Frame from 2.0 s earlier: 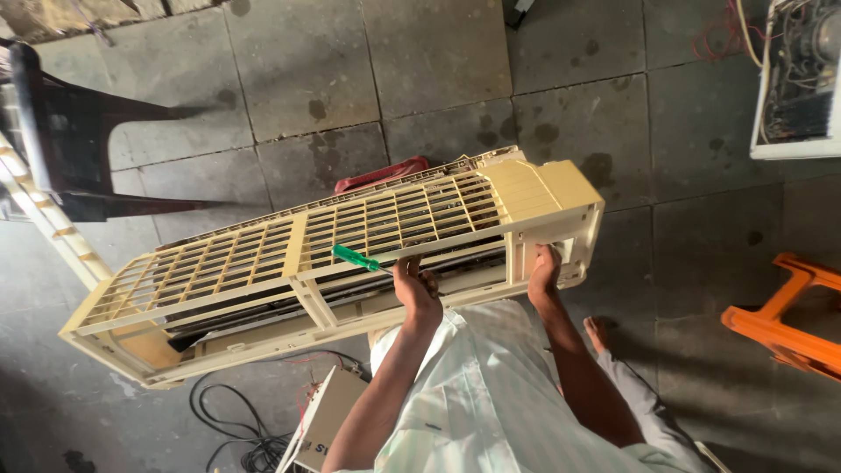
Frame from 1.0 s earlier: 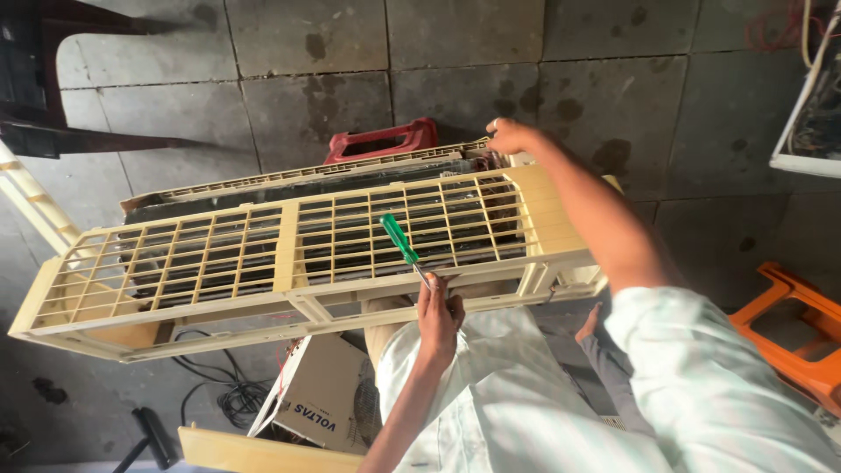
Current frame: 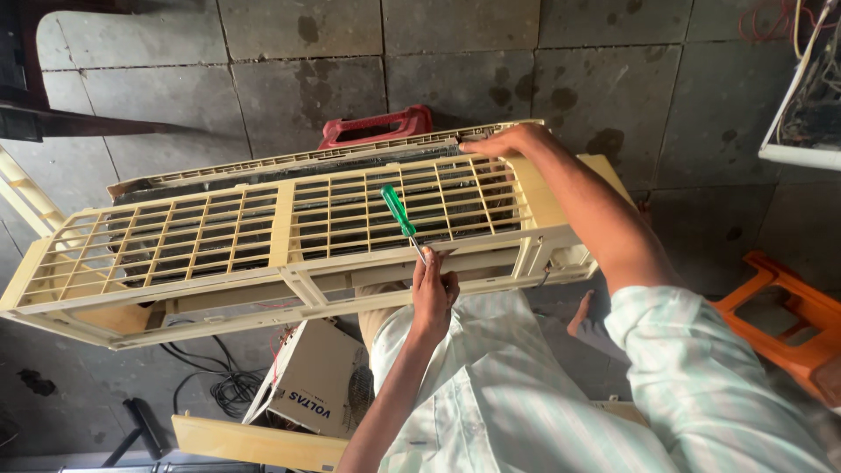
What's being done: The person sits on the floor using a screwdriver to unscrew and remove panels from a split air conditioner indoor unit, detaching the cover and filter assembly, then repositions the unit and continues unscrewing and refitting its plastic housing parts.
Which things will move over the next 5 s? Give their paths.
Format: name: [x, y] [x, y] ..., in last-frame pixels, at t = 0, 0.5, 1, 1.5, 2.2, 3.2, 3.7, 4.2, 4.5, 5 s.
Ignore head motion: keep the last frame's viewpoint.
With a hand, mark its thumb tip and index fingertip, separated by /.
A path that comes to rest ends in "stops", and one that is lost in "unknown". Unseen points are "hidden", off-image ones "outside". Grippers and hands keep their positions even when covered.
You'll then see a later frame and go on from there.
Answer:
green-handled screwdriver: [402, 217] [405, 214] [407, 208] [408, 208] [409, 190] [331, 205] [249, 223] [223, 214] [217, 214] [214, 200]
cream AC housing cover with grille: [307, 255] [306, 252] [306, 254] [307, 255] [308, 244] [326, 226] [337, 232] [326, 231] [323, 226] [318, 215]
left hand: [426, 250]/[443, 258] [429, 247]/[443, 259] [429, 244]/[445, 255] [431, 243]/[453, 250] [434, 222]/[447, 230] [348, 245]/[363, 255] [269, 255]/[273, 264] [239, 250]/[241, 266] [234, 248]/[236, 264] [234, 235]/[233, 252]
right hand: [456, 149]/[489, 168] [473, 131]/[491, 149] [484, 136]/[489, 137] [488, 137]/[492, 146] [498, 115]/[509, 121] [505, 216]/[553, 197] [405, 251]/[422, 243] [427, 235]/[454, 251] [419, 233]/[445, 247] [412, 222]/[438, 233]

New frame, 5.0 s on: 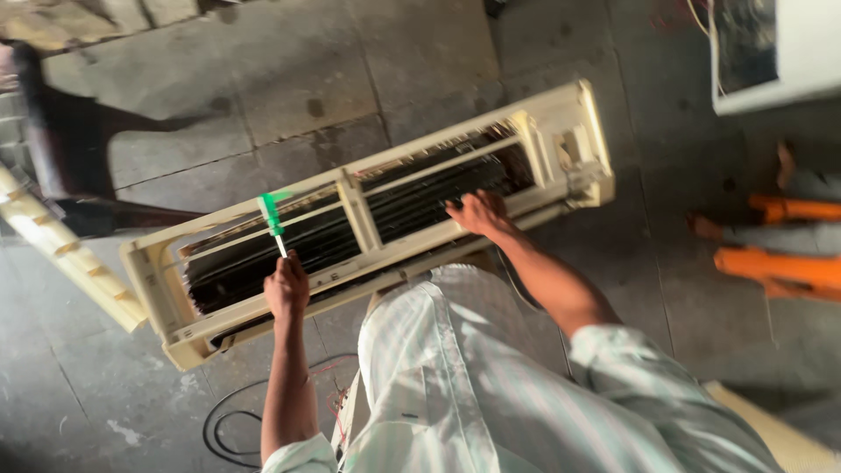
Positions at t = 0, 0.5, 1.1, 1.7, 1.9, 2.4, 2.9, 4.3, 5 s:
green-handled screwdriver: [273, 221] [156, 279] [132, 315] [150, 287] [183, 284] [352, 216] [338, 213] [436, 229] [399, 215]
cream AC housing cover with grille: [361, 214] [359, 222] [372, 233] [361, 226] [369, 226] [356, 234] [348, 227] [353, 234] [353, 234]
left hand: [293, 248]/[293, 267] [208, 290]/[199, 314] [186, 342]/[174, 352] [182, 304]/[191, 315] [213, 299]/[214, 317] [374, 247]/[356, 246] [360, 237]/[353, 249] [426, 245]/[410, 257] [386, 247]/[381, 257]
right hand: [442, 201]/[466, 207] [528, 148]/[552, 127] [544, 159]/[567, 156] [516, 145]/[528, 147] [514, 138]/[534, 134] [493, 168]/[524, 126] [484, 173]/[514, 123] outside outside

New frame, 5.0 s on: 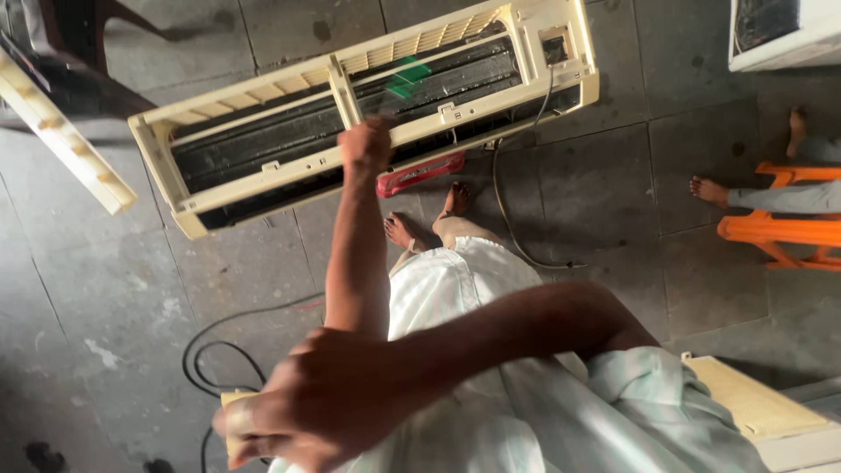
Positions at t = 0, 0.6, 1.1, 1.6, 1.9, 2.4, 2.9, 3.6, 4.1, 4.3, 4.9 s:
green-handled screwdriver: [403, 83] [200, 87] [387, 109] [404, 129] [385, 103] [341, 75] [357, 87] [345, 88] [346, 120] [349, 124] [376, 102]
cream AC housing cover with grille: [355, 108] [355, 108] [355, 108] [355, 108] [355, 108] [356, 111] [350, 110] [367, 130] [386, 150] [391, 154] [384, 162]
left hand: [388, 118]/[381, 133] [206, 81]/[253, 79] [389, 153]/[402, 178] [429, 189]/[430, 200] [397, 166]/[379, 154] [314, 132]/[301, 102] [314, 126]/[317, 123] [331, 138]/[331, 148] [327, 133]/[331, 134] [330, 139]/[333, 142] [328, 137]/[349, 129]
right hand: [285, 463]/[265, 444] outside/[376, 468] [411, 239]/[404, 234] [409, 152]/[408, 159] [383, 123]/[395, 120] [334, 63]/[348, 66] [351, 73]/[363, 79] [339, 83]/[352, 81] [346, 124]/[358, 128] [349, 124]/[361, 126] [373, 108]/[390, 110]

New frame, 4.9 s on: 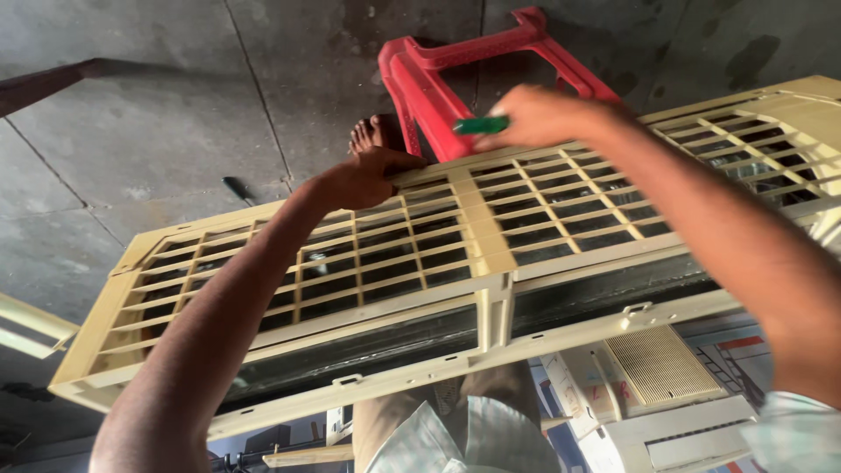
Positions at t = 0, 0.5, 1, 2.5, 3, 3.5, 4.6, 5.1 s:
green-handled screwdriver: [484, 126] [594, 108] [587, 125] hidden [764, 79] [675, 121] outside outside
cream AC housing cover with grille: [493, 273] [451, 291] [449, 284] [440, 248] [467, 237] [493, 231] [531, 251] [529, 249]
left hand: [395, 188]/[428, 168] [561, 145]/[553, 131] [549, 157]/[539, 138] [564, 133]/[558, 114] [565, 133]/[555, 114] [534, 124]/[534, 107] [678, 122]/[685, 95] [678, 120]/[680, 93]
right hand: [481, 150]/[503, 145] [597, 135]/[605, 126] [591, 148]/[588, 120] unknown

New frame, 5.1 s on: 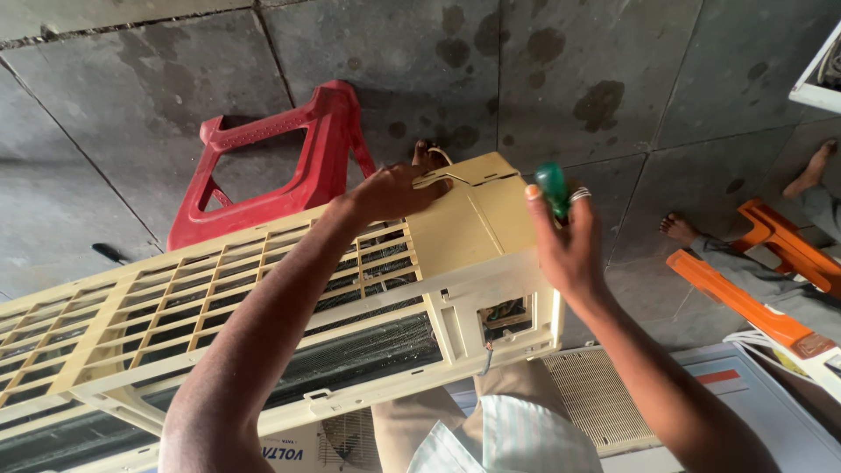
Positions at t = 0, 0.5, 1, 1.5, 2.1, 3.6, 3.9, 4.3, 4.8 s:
green-handled screwdriver: [553, 191] [517, 138] [519, 145] [516, 141] [517, 140] [479, 200] [472, 203] [479, 190] [499, 146]
cream AC housing cover with grille: [184, 357] [194, 367] [192, 353] [174, 355] [174, 355] [349, 286] [346, 284] [283, 329] [239, 328]
left hand: [442, 191]/[444, 163] [548, 315]/[522, 237] [563, 261]/[560, 237] [570, 245]/[546, 219] [569, 236]/[545, 213] [511, 284]/[501, 249] [508, 284]/[498, 249] [503, 257]/[491, 234] [484, 231]/[472, 212]
right hand: [535, 196]/[541, 200] [492, 151]/[497, 169] [496, 151]/[498, 174] [493, 148]/[492, 170] [496, 146]/[494, 169] [476, 195]/[454, 217] [468, 199]/[449, 223] [468, 184]/[464, 211] [483, 142]/[475, 172]

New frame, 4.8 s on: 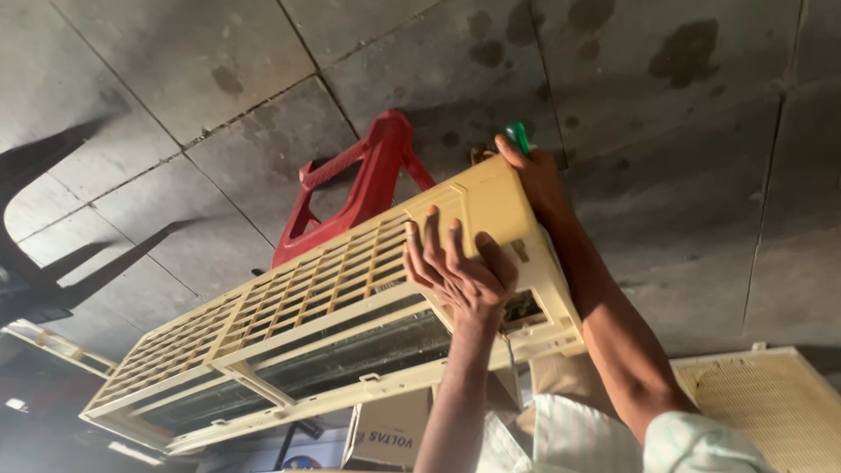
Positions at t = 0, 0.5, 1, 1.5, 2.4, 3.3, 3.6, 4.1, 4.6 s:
green-handled screwdriver: [520, 139] [532, 130] hidden hidden [239, 312] [231, 333] [246, 328] [244, 324] [233, 297]
cream AC housing cover with grille: [289, 328] [269, 349] [266, 341] [230, 359] [253, 356] [248, 364] [248, 366] [203, 378] [279, 359]
left hand: [476, 232]/[448, 218] [522, 230]/[481, 207] [418, 293]/[370, 276] [223, 362]/[198, 349] [190, 345]/[198, 321] [188, 352]/[187, 325] [190, 351]/[191, 327] [153, 371]/[143, 352] [200, 324]/[205, 322]
right hand: [500, 140]/[503, 169] [514, 136]/[523, 163] [541, 134]/[558, 149] unknown

